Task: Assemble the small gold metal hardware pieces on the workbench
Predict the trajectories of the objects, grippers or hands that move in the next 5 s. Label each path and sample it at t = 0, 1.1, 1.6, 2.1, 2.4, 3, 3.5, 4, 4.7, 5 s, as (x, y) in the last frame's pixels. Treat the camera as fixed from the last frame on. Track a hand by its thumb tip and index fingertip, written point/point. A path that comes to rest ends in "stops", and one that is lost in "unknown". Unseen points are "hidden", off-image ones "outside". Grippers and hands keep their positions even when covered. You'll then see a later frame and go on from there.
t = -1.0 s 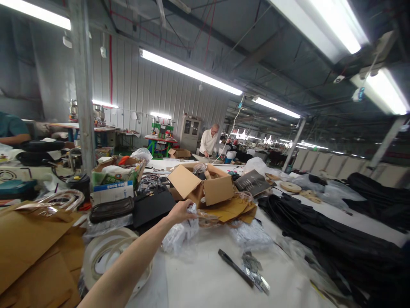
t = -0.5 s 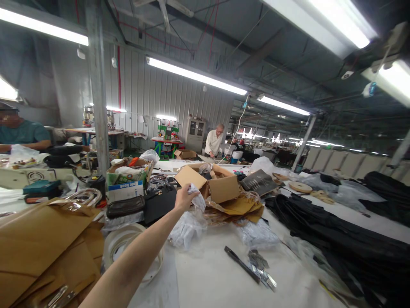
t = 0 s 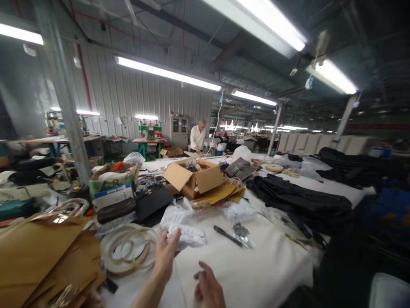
white paper wrapping packet: (183, 234) (184, 290) (199, 288) (199, 273) (196, 262) (187, 246) (184, 242) (188, 248) (196, 243) (193, 235)
white paper wrapping packet: hidden hidden outside (207, 303) (204, 298) (204, 288) (224, 290) (247, 273) stops
left hand: (178, 228)/(176, 227) outside (191, 301)/(187, 284) (182, 270)/(189, 278) (195, 270)/(188, 261) (185, 251)/(179, 237) (176, 243)/(178, 247) (176, 248)/(182, 252) (188, 250)/(186, 233) (171, 236)/(178, 224)
right hand: (202, 270)/(197, 267) (193, 299)/(198, 272) (212, 300)/(208, 267) (223, 266)/(218, 252) (208, 247)/(201, 239) (192, 231)/(184, 225) (218, 272)/(215, 263) (195, 259)/(202, 238) (204, 242)/(204, 234) (205, 239)/(208, 232)

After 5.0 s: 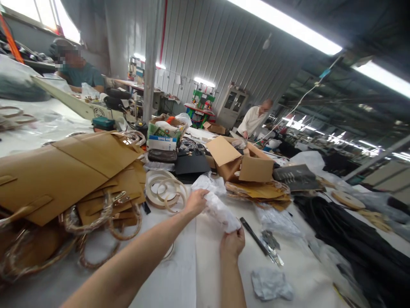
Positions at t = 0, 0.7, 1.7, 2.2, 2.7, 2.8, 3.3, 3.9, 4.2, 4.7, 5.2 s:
white paper wrapping packet: (222, 212) (228, 195) (228, 189) (219, 200) (194, 283) (196, 287) (195, 287) (194, 297) (204, 302) (201, 301) (201, 272)
small translucent wrapper: hidden hidden (220, 220) (215, 223) (208, 227) (214, 227) (228, 206) (229, 231) (219, 221) (230, 210) (246, 209)
left hand: (202, 201)/(211, 194) (218, 185)/(228, 176) (216, 176)/(222, 172) (205, 185)/(207, 185) (186, 243)/(183, 251) (185, 269)/(186, 274) (180, 275)/(184, 277) (184, 266)/(186, 264) (186, 264)/(186, 263) (186, 265)/(185, 265) (183, 258)/(185, 259)
right hand: (233, 223)/(237, 218) (228, 225)/(233, 220) (224, 224)/(224, 221) (220, 226)/(226, 218) (214, 223)/(217, 221) (218, 222)/(219, 222) (235, 201)/(235, 198) (240, 221)/(235, 222) (230, 215)/(229, 217) (238, 208)/(237, 206) (253, 212)/(252, 215)

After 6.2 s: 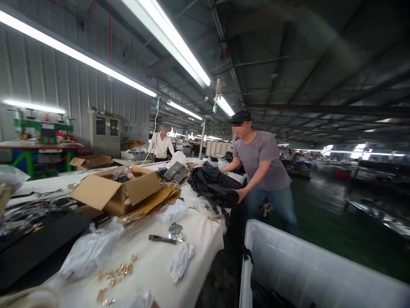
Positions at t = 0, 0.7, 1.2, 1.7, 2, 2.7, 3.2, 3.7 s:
white paper wrapping packet: (182, 261) (182, 261) (182, 261) (177, 266) (159, 287) outside outside outside

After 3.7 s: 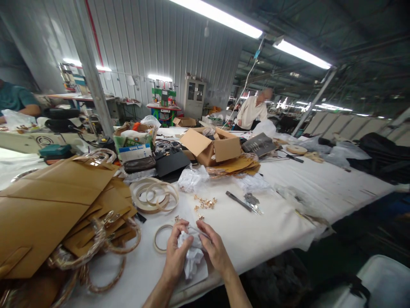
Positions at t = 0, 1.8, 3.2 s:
white paper wrapping packet: (191, 237) (210, 220) (202, 197)
left hand: (190, 237)/(187, 236) (198, 236)/(195, 226) (189, 195)/(192, 191)
right hand: (201, 235)/(198, 222) (208, 227)/(202, 224) (216, 200)/(213, 194)

